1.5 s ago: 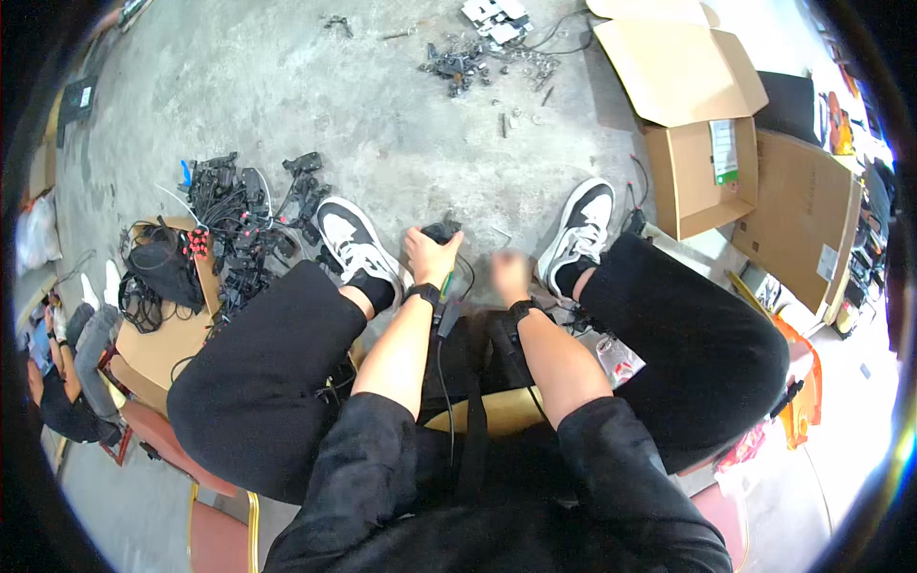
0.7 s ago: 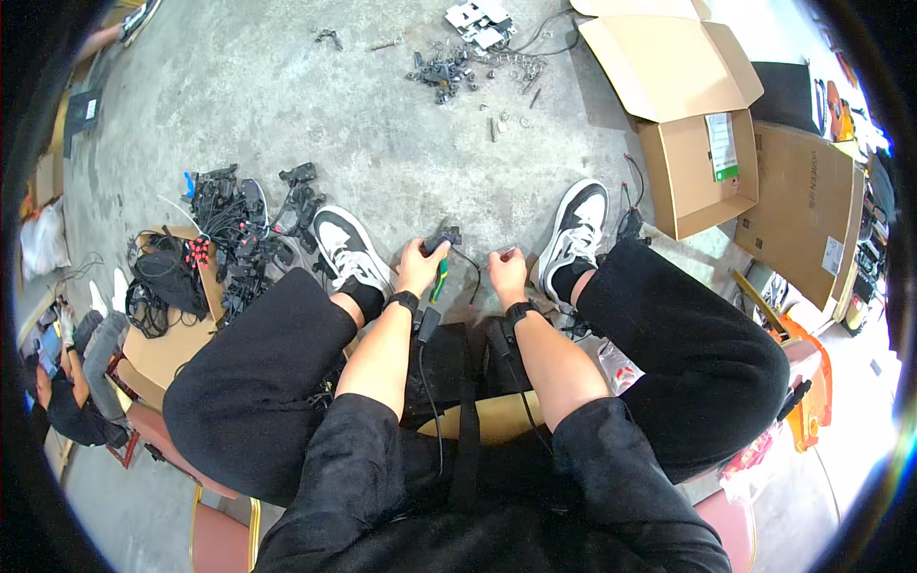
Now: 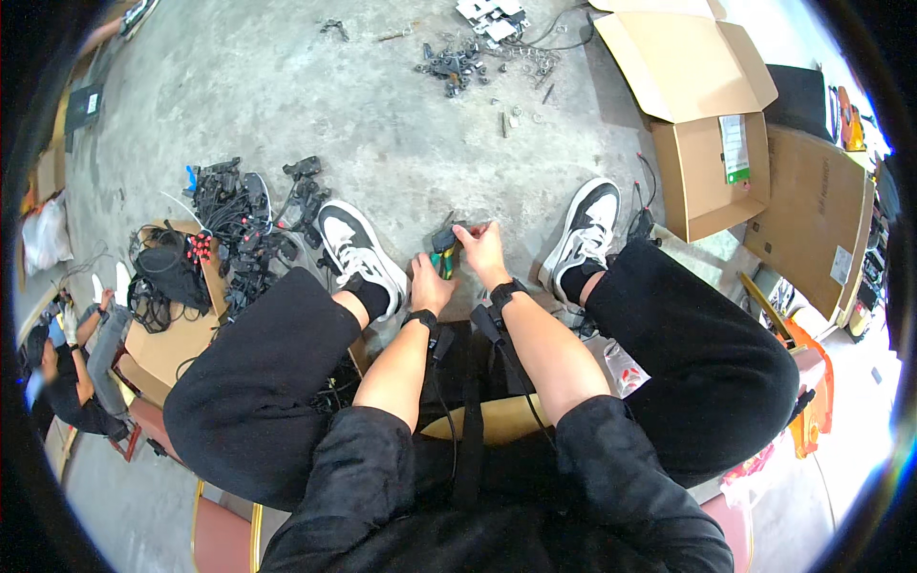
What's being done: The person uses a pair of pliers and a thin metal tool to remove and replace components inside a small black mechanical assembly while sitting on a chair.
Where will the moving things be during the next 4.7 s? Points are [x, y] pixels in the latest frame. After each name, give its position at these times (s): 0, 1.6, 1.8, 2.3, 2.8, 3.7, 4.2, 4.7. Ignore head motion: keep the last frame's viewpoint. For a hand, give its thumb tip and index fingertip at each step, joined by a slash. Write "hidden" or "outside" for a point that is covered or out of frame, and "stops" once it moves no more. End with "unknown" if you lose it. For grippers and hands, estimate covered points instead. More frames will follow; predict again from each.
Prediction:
green and yellow pliers: [443, 259] [448, 479] [443, 494] [447, 489] [443, 461] [486, 457] [433, 462] [365, 319]
metal hex key: [480, 226] outside outside outside outside [810, 482] [684, 473] [656, 265]
black brake caliper with cable: [449, 235] outside outside outside [607, 554] [643, 475] [551, 463] [421, 216]
left hand: [454, 282]/[423, 258] [432, 454]/[390, 504] [442, 471]/[385, 514] [444, 470]/[396, 511] [457, 447]/[400, 495] [485, 499]/[528, 412] [382, 494]/[519, 423] [291, 367]/[412, 298]
right hand: [451, 227]/[477, 230] outside outside outside outside [661, 571]/[782, 442] [862, 440]/[783, 413] [648, 296]/[646, 266]

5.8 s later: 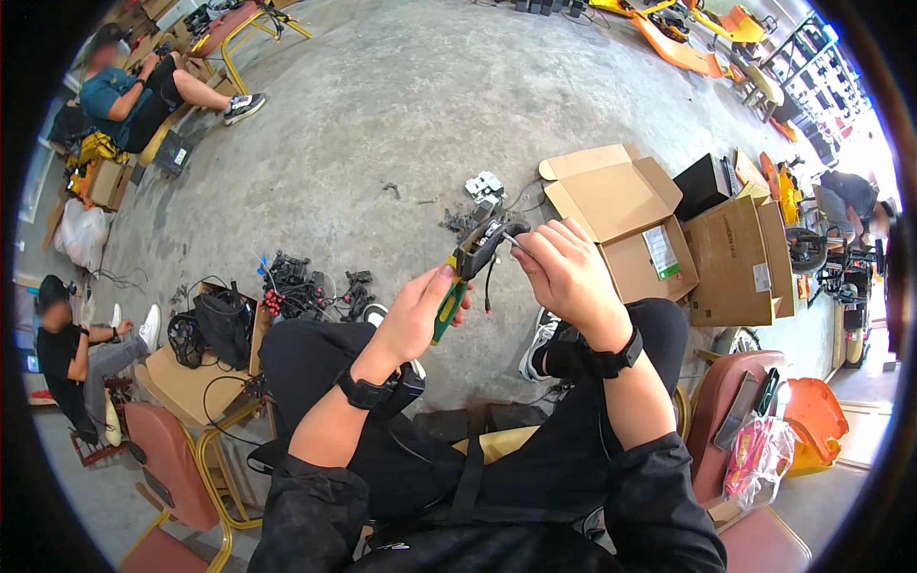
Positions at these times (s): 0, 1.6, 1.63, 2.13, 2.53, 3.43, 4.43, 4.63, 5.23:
green and yellow pliers: [456, 272] [451, 271] [451, 271] [455, 262] [451, 261] [448, 246] [551, 433] [545, 448] [555, 389]
metal hex key: [516, 245] [512, 254] [513, 253] [513, 244] [534, 261] [724, 409] hidden hidden [545, 351]
black brake caliper with cable: [489, 241] [485, 248] [486, 248] [484, 240] [483, 236] [730, 382] hidden hidden hidden
left hand: [443, 266]/[469, 288] [443, 277]/[456, 293] [443, 277]/[456, 293] [445, 268]/[459, 286] [439, 269]/[458, 277] [450, 275]/[464, 255] [545, 462]/[567, 449] [540, 479]/[558, 472] [347, 353]/[349, 359]
right hand: [516, 256]/[529, 252] [511, 264]/[532, 268] [511, 264]/[532, 268] [513, 255]/[531, 258] [544, 209]/[523, 231] [751, 393]/[744, 386] [720, 411]/[714, 392] [616, 411]/[564, 403] [569, 362]/[543, 376]

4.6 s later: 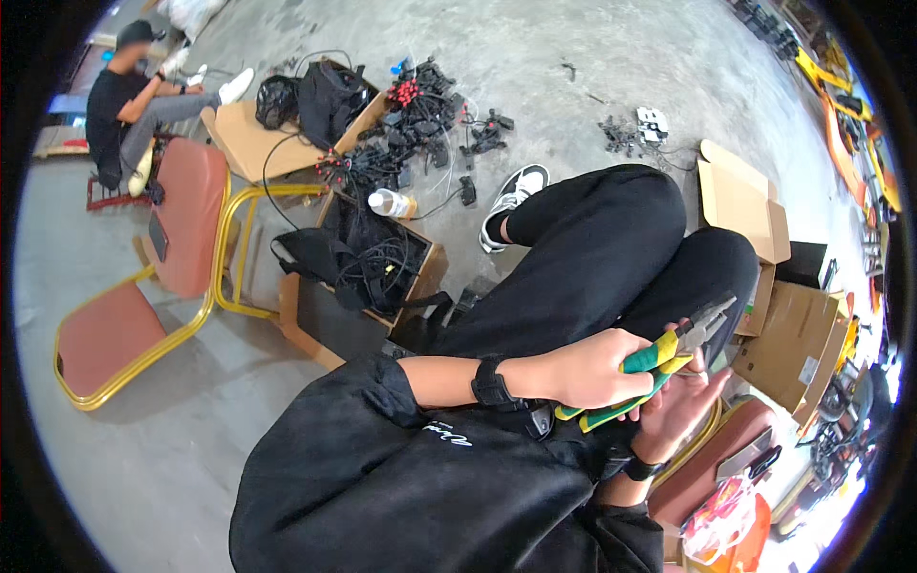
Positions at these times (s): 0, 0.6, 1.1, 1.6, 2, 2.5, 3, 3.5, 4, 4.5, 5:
green and yellow pliers: [662, 357] [691, 308] [690, 305] [684, 321] [688, 347] [677, 320] [651, 281] [654, 280] [653, 267] [650, 267] [614, 226]
metal hex key: hidden [697, 270] [689, 262] [688, 276] [712, 305] [698, 300] [686, 295] [696, 301] [690, 305] [704, 322] [709, 319]
black brake caliper with cable: [467, 191] [467, 191] [465, 196] [532, 161] [680, 223] [694, 240] [693, 256] [692, 265] [685, 265] [688, 278] [692, 282]
left hand: [642, 387]/[655, 391] [448, 185]/[444, 192] [475, 207]/[456, 199] [532, 194]/[530, 161] [663, 274]/[671, 201] [686, 264]/[692, 226] [670, 269]/[679, 266] [674, 273]/[671, 278] [664, 278]/[674, 251] [665, 274]/[685, 233] [625, 173]/[623, 139]
right hand: [722, 362]/[687, 328] [715, 290]/[684, 291] [709, 288]/[678, 300] [714, 316]/[675, 313] [708, 361]/[677, 312] [696, 337]/[705, 251] [649, 276]/[695, 246] [677, 277]/[699, 257] [660, 285]/[688, 251] [645, 306]/[675, 264] [653, 311]/[683, 274]

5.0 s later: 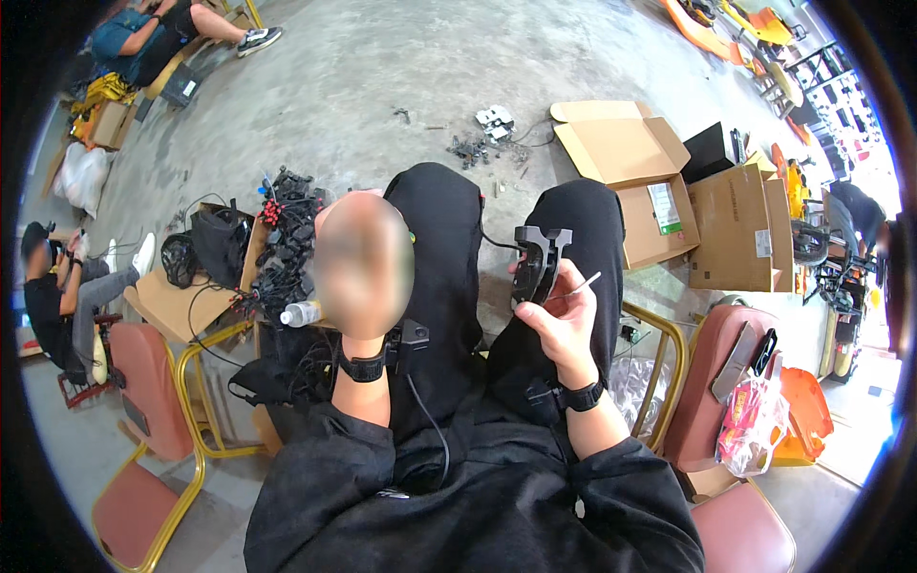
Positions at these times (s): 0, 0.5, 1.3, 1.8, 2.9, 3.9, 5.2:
green and yellow pliers: [428, 261] [370, 248] [435, 303] [446, 311] [447, 315] [436, 314] [413, 316]
metal hex key: [580, 285] [582, 286] [559, 345] [512, 385] [503, 374] [540, 402] [559, 354]
black brake caliper with cable: [537, 264] [541, 266] [478, 318] [482, 326] [483, 333] [466, 322] [439, 310]
left hand: [393, 220]/[372, 196] [408, 242]/[406, 203] [468, 285]/[453, 255] [458, 292]/[456, 265] [459, 306]/[459, 275] [470, 307]/[444, 271] [444, 298]/[442, 279]
right hand: [514, 310]/[531, 259] [509, 322]/[536, 244] [433, 401]/[468, 292] [441, 374]/[485, 298] [447, 375]/[506, 364] [426, 386]/[480, 336] [470, 360]/[498, 293]

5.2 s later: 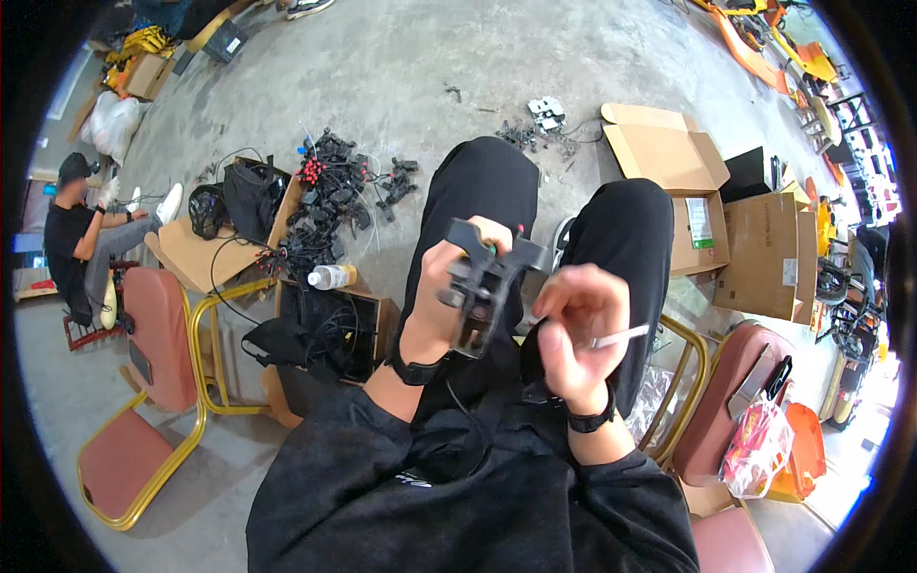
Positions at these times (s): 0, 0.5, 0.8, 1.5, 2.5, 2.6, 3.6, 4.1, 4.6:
green and yellow pliers: [464, 286] [491, 240] [532, 205] [526, 144] [482, 178] [482, 180] [497, 179] [515, 184] [509, 185]
metal hex key: [618, 338] [571, 266] [589, 260] [619, 174] [561, 159] [559, 158] [570, 156] [583, 163] [579, 160]
black brake caliper with cable: [491, 284] [464, 186] [531, 148] [552, 115] [516, 152] [514, 153] [528, 153] [547, 159] [540, 161]
left hand: [497, 272]/[500, 253] [510, 254]/[534, 240] [556, 246]/[576, 194] [551, 138]/[552, 156] [511, 184]/[509, 190] [510, 184]/[509, 190] [523, 177]/[517, 170] [540, 185]/[531, 173] [543, 191]/[528, 189]
right hand: [527, 336]/[566, 270] [496, 316]/[519, 261] [505, 291]/[535, 232] [595, 184]/[594, 208] [560, 172]/[557, 176] [561, 171]/[556, 178] [582, 156]/[565, 186] [592, 153]/[591, 197] [569, 162]/[570, 187]

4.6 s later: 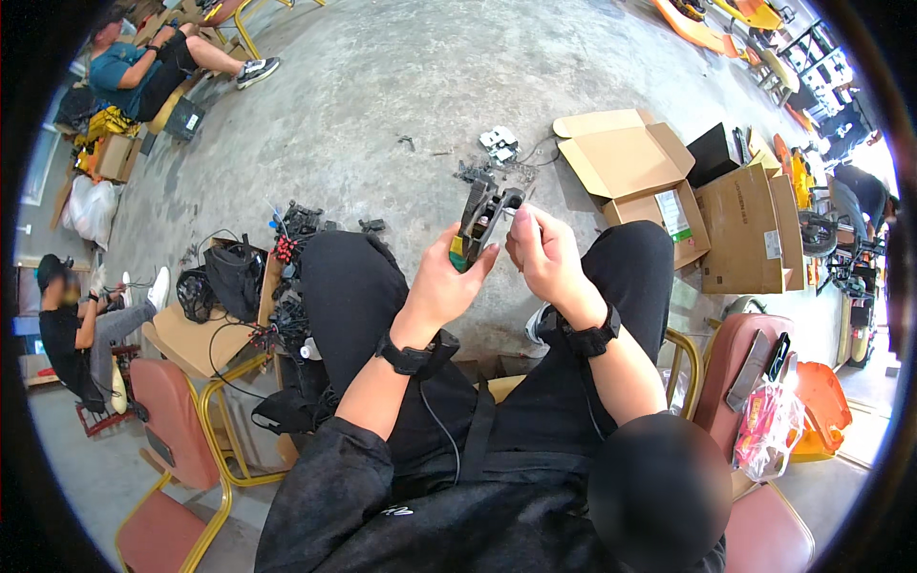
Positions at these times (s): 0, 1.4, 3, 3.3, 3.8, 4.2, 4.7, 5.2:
green and yellow pliers: [460, 246] [451, 241] [447, 239] [437, 232] [427, 227] [422, 223] [413, 223] [423, 218]
metal hex key: [521, 209] [506, 209] [498, 214] [518, 273] [416, 445] [395, 529] [665, 492] [567, 371]
black brake caliper with cable: [486, 216] [477, 205] [477, 207] [459, 198] [444, 190] [436, 186] [426, 184] [440, 182]
left hand: [493, 246]/[479, 246] [471, 241]/[462, 231] [474, 240]/[468, 239] [464, 229]/[459, 239] [454, 216]/[451, 234] [450, 214]/[449, 229] [437, 213]/[439, 226] [447, 212]/[450, 224]
right hand: [510, 215]/[517, 238] [516, 204]/[502, 238] [502, 225]/[491, 236] [499, 274]/[498, 262] outside/[417, 554] outside outside [592, 382]/[561, 349]

